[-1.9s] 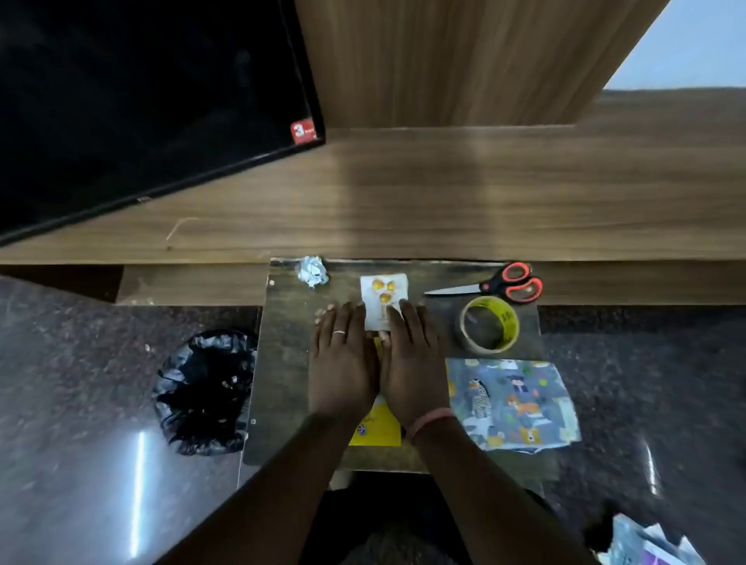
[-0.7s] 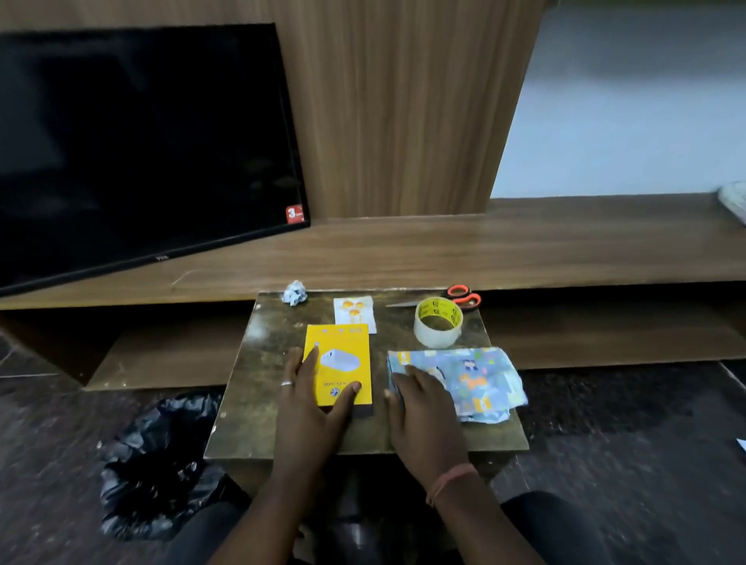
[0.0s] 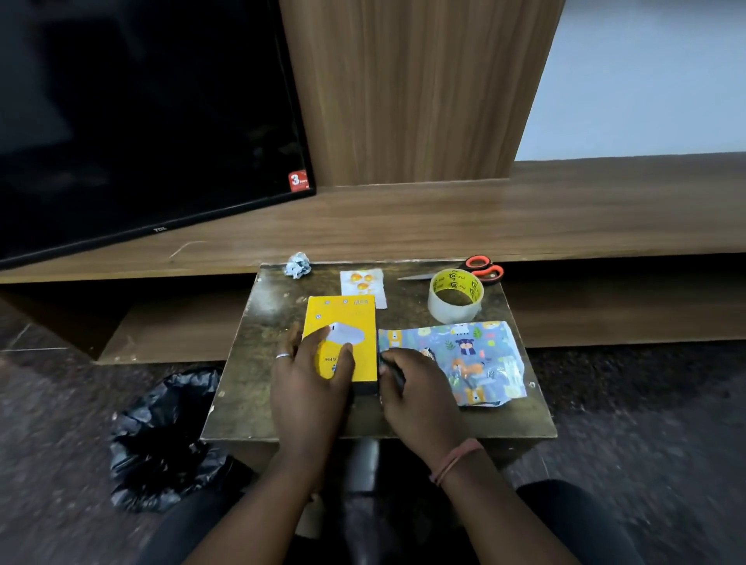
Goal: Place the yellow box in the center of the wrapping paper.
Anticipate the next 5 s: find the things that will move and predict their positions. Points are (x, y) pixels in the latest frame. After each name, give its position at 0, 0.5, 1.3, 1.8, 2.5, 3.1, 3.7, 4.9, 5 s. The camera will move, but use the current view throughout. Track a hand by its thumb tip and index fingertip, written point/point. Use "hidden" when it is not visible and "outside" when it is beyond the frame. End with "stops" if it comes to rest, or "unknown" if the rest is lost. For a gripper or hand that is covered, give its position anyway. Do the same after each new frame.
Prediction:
yellow box: (342, 341) (339, 340) (357, 270) (349, 271) stops
blue patterned wrapping paper with white back: (452, 363) (455, 368) (430, 353) (377, 391) (356, 380) (379, 374) (428, 383) (389, 409) (384, 408)
left hand: (345, 350)/(329, 327) (384, 376)/(314, 317) (357, 290)/(347, 278) (353, 375)/(353, 363) (283, 353)/(316, 354) (298, 373)/(297, 354) (302, 364)/(328, 335) (272, 354)/(249, 348) (284, 356)/(265, 329)
right hand: (385, 368)/(379, 369) (385, 400)/(400, 349) (413, 332)/(426, 374) (452, 330)/(418, 333) (346, 452)/(345, 395) (464, 334)/(451, 334) (466, 345)/(458, 342) (491, 336)/(510, 318) (477, 321)/(484, 295)

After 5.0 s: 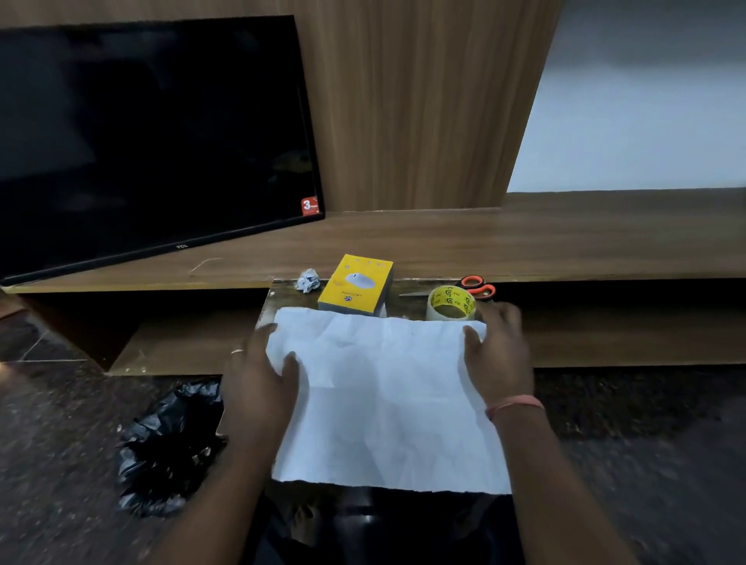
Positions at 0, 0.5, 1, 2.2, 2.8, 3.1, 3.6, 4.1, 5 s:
yellow box: (357, 285) (357, 285) (357, 285) (357, 285) (347, 276) (354, 246) (393, 264) (348, 296) (376, 333)
blue patterned wrapping paper with white back: (385, 398) (379, 392) (370, 388) (380, 401) (370, 371) stops
clear tape roll with yellow core: (451, 305) (443, 297) (421, 280) stops
left hand: (295, 360)/(278, 336) (385, 398)/(355, 357) (385, 394)/(355, 356) (378, 392)/(345, 353) (360, 390)/(345, 358) (376, 377)/(341, 341) (368, 361)/(331, 333) (331, 348)/(324, 326) (347, 326)/(370, 337)
right hand: (469, 333)/(474, 309) (441, 314)/(448, 311) (433, 296)/(425, 302) (379, 345)/(396, 321) (301, 293)/(365, 278) (331, 267)/(376, 243) (380, 287)/(411, 264) (321, 329)/(362, 288) (367, 366)/(395, 327)

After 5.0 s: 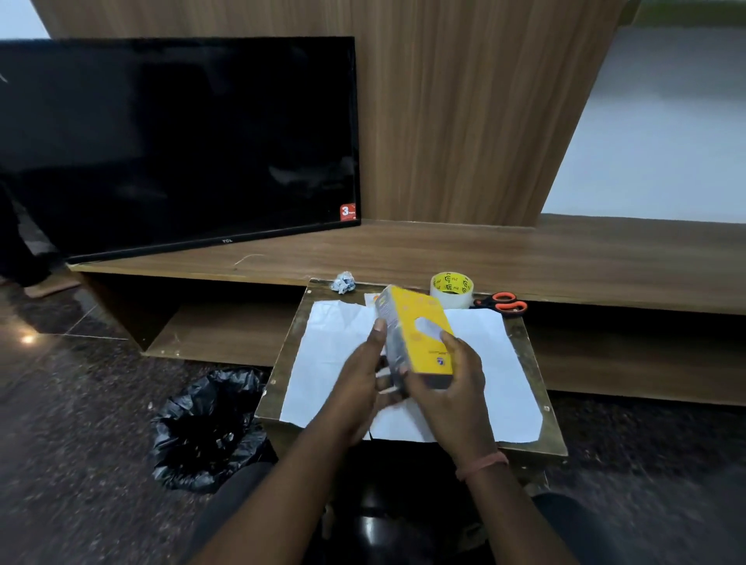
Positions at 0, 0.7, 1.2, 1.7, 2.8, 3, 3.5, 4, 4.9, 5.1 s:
yellow box: (415, 335) (414, 336) (443, 330) (428, 328) (425, 325) (434, 319) (405, 324) (409, 322) (426, 323) (434, 342)
left hand: (389, 326)/(407, 339) (393, 345)/(389, 328) (393, 346)/(396, 331) (407, 358)/(401, 333) (402, 358)/(397, 328) (410, 351)/(400, 324) (395, 343)/(397, 332) (387, 340)/(396, 327) (393, 338)/(398, 321) (405, 351)/(404, 335)
right hand: (405, 365)/(433, 331) (424, 368)/(444, 332) (466, 347)/(452, 336) (457, 360)/(435, 348) (448, 353)/(445, 343) (433, 359)/(460, 330) (399, 374)/(411, 351) (414, 371)/(440, 328) (456, 343)/(466, 323) (463, 350)/(460, 341)

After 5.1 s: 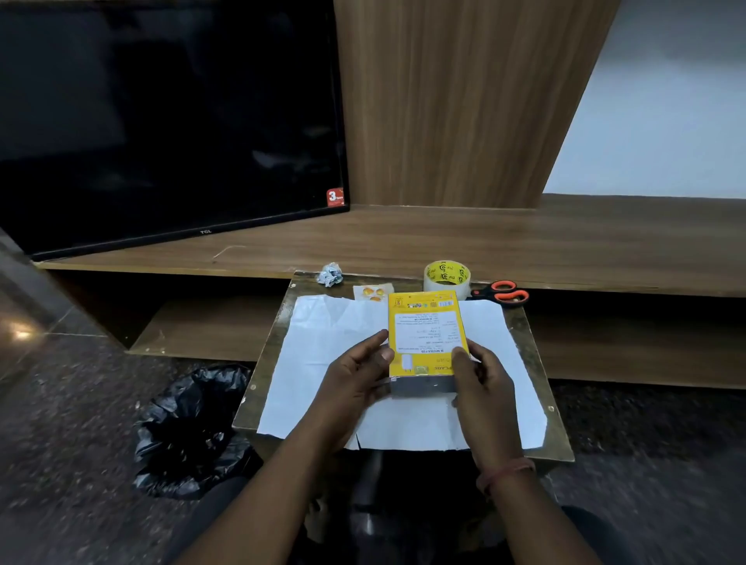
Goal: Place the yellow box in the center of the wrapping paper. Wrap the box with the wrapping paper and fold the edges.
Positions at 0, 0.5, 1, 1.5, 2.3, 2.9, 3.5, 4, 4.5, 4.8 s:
yellow box: (427, 340) (427, 355) (423, 362) (420, 364) hidden hidden hidden hidden hidden hidden
blue patterned wrapping paper with white back: (402, 370) (402, 370) (401, 373) (443, 376) (459, 378) (451, 373) (450, 383) (455, 382) (453, 379) (443, 381)
left hand: (394, 352)/(394, 332) (349, 363)/(347, 341) (327, 373)/(277, 353) (389, 318)/(388, 318) (437, 368)/(434, 324) (459, 360)/(434, 311) (449, 364)/(427, 320) (431, 343)/(400, 316) (415, 350)/(380, 335) (409, 360)/(381, 365)
right hand: (460, 349)/(456, 338) (460, 362)/(452, 357) (453, 372)/(449, 362) (444, 374)/(447, 364) (465, 371)/(478, 408) (496, 358)/(504, 353) (506, 351)/(489, 336) (506, 345)/(549, 341) (478, 398)/(487, 377) (479, 389)/(486, 373)

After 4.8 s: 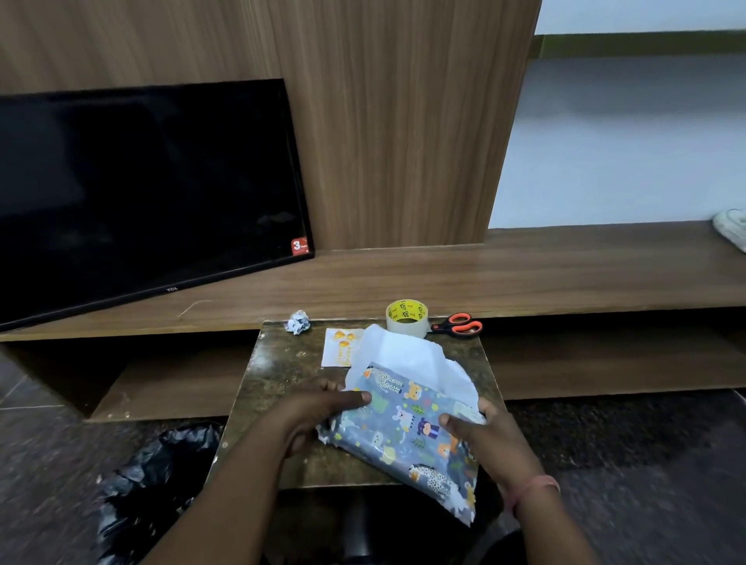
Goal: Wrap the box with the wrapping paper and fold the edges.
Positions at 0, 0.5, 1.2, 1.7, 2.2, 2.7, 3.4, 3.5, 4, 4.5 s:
blue patterned wrapping paper with white back: (406, 417) (392, 400) (391, 403) (390, 402) (393, 403) (391, 402) (398, 402) (397, 402) (395, 406) (395, 415)
left hand: (374, 401)/(350, 407) (350, 401)/(318, 377) (342, 404)/(342, 383) (357, 392)/(349, 383) (342, 412)/(339, 395) (323, 446)/(335, 418) (390, 399)/(393, 365) (389, 401)/(393, 364) (370, 382)/(388, 366) (376, 377)/(365, 325)
right hand: (440, 420)/(446, 404) (418, 384)/(451, 360) (426, 384)/(427, 377) (420, 381)/(422, 371) (419, 382)/(429, 373) (418, 380)/(429, 367) (417, 387)/(416, 357) (414, 387)/(414, 352) (403, 373)/(411, 363) (436, 372)/(431, 368)

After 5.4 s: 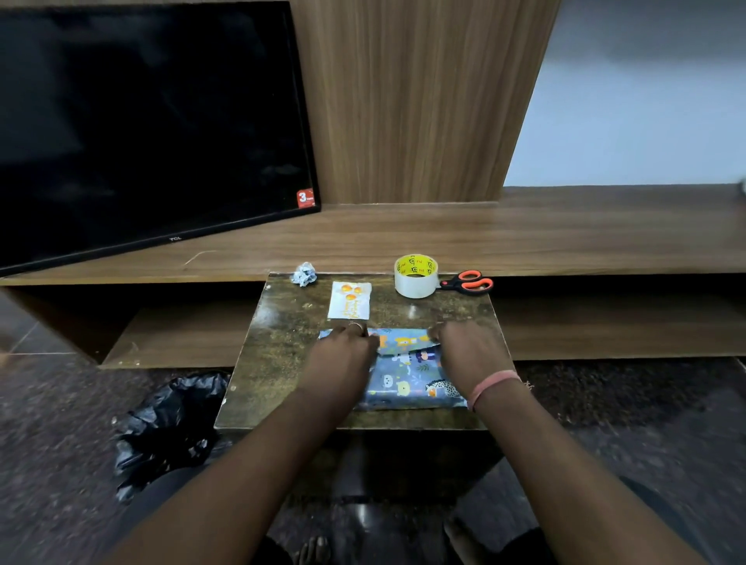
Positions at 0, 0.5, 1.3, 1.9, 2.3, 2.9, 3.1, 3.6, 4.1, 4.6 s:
left hand: (365, 361)/(367, 353) (402, 411)/(374, 333) (389, 377)/(370, 355) (380, 388)/(394, 354) (413, 374)/(408, 330) (393, 374)/(392, 352) (377, 374)/(385, 332) (384, 367)/(380, 366) (397, 409)/(391, 355) (391, 407)/(381, 334)
right hand: (455, 348)/(440, 339) (437, 385)/(434, 329) (397, 385)/(413, 360) (423, 324)/(423, 334) (416, 319)/(419, 330) (428, 336)/(431, 349) (428, 341)/(414, 346) (427, 363)/(415, 361) (423, 406)/(415, 353) (422, 386)/(419, 372)

